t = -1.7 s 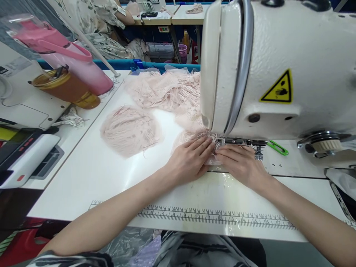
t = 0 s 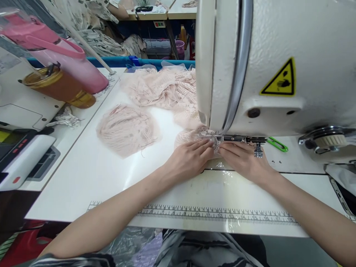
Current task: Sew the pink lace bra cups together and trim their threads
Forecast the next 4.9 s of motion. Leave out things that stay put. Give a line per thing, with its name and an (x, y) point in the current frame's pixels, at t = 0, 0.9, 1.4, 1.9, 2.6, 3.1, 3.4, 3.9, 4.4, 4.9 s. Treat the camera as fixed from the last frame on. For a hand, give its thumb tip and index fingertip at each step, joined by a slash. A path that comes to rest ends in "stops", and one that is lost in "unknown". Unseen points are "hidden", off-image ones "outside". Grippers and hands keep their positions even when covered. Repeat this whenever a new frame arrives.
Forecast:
left hand: (186, 155)/(188, 151) (189, 160)/(179, 167) (187, 168)/(194, 148) (186, 168)/(195, 148) (185, 164)/(195, 145) (187, 163)/(196, 144) (186, 163)/(196, 144) (188, 162)/(198, 143) (187, 160)/(196, 150) (184, 155)/(190, 147)
right hand: (205, 150)/(195, 152) (192, 167)/(194, 172) (196, 168)/(191, 170) (191, 169)/(188, 171) (193, 166)/(189, 170) (199, 162)/(193, 165) (204, 158)/(196, 162) (205, 153)/(198, 156) (201, 157)/(195, 159) (197, 156)/(191, 157)

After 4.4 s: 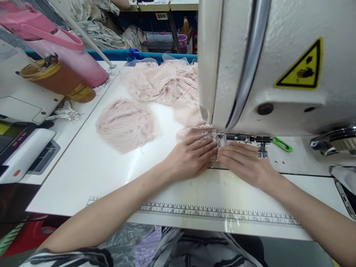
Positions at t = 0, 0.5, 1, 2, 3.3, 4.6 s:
pink lace bra cup: (201, 138) (202, 137) (202, 136) (202, 135) (201, 132) (200, 124)
left hand: (188, 159)/(196, 149) (185, 153)/(191, 145) (186, 152)/(191, 143) (191, 155)/(195, 141) (191, 153)/(194, 141) (192, 155)/(192, 135)
right hand: (202, 156)/(195, 158) (198, 155)/(192, 156) (201, 153)/(191, 151) (204, 142)/(200, 141) (201, 152)/(197, 144) (207, 142)/(211, 137)

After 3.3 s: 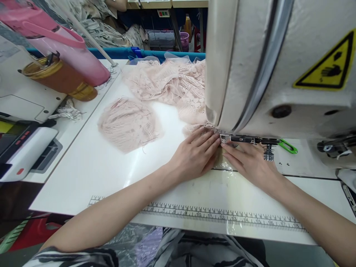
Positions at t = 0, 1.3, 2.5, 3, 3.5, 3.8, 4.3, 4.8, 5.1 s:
pink lace bra cup: (205, 132) (203, 124) stops
pink lace bra cup: (130, 125) (130, 125) (135, 125) (109, 100) (143, 205) (219, 194) (216, 184) (208, 177) (208, 174)
left hand: (194, 153)/(197, 141) (195, 155)/(194, 135) (115, 143)/(119, 146) outside (119, 135)/(120, 144) (190, 137)/(183, 145) (204, 172)/(206, 152) (200, 168)/(203, 147) (199, 164)/(202, 144)
right hand: (203, 153)/(199, 144) (210, 143)/(213, 138) unknown

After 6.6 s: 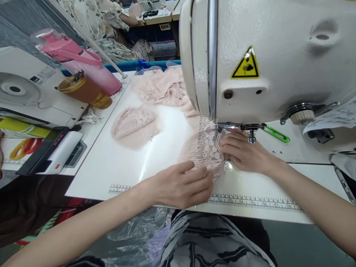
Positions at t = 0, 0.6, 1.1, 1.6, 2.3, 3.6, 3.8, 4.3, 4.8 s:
pink lace bra cup: (204, 154) (204, 151) (201, 141) (201, 141) (198, 143) (196, 137) stops
left hand: (185, 193)/(186, 182) (183, 175)/(182, 166) (192, 155)/(189, 160) (188, 156)/(185, 159) (189, 159)/(189, 154) (184, 152)/(189, 146) (182, 149)/(187, 143) (181, 148)/(187, 141) (188, 149)/(192, 136)
right hand: (206, 148)/(200, 153) (209, 153)/(204, 156) (202, 159)/(195, 156) (204, 158)/(197, 161) unknown

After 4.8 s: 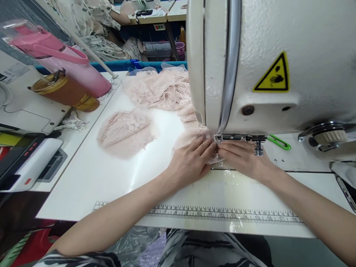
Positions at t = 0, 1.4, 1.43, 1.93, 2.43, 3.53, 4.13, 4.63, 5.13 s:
left hand: (188, 158)/(193, 144) (182, 156)/(193, 148) (181, 155)/(192, 148) (190, 159)/(194, 151) (184, 159)/(192, 147) (189, 160)/(194, 145) (192, 159)/(198, 144) (188, 157)/(198, 146) (182, 154)/(192, 144)
right hand: (204, 151)/(196, 153) (205, 151)/(193, 153) (205, 151)/(193, 153) (198, 153)/(195, 156) (195, 156)/(191, 159) (202, 152)/(195, 154) (207, 144)/(204, 150) (206, 144)/(202, 147) (202, 149)/(193, 152)

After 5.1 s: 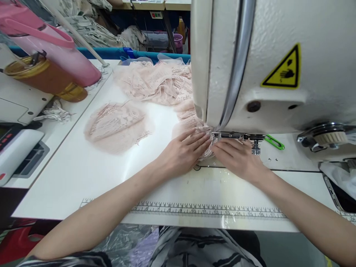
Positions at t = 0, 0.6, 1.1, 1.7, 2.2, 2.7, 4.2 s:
left hand: (178, 152)/(188, 142) (181, 155)/(191, 143) (185, 155)/(191, 141) (187, 153)/(190, 141) (189, 153)/(192, 141) (186, 155)/(194, 146) (187, 154)/(188, 141)
right hand: (198, 148)/(189, 150) (194, 153)/(188, 157) (197, 153)/(190, 154) (202, 146)/(197, 149) (203, 146)/(194, 145) (199, 150)/(195, 146) (195, 154)/(193, 143)

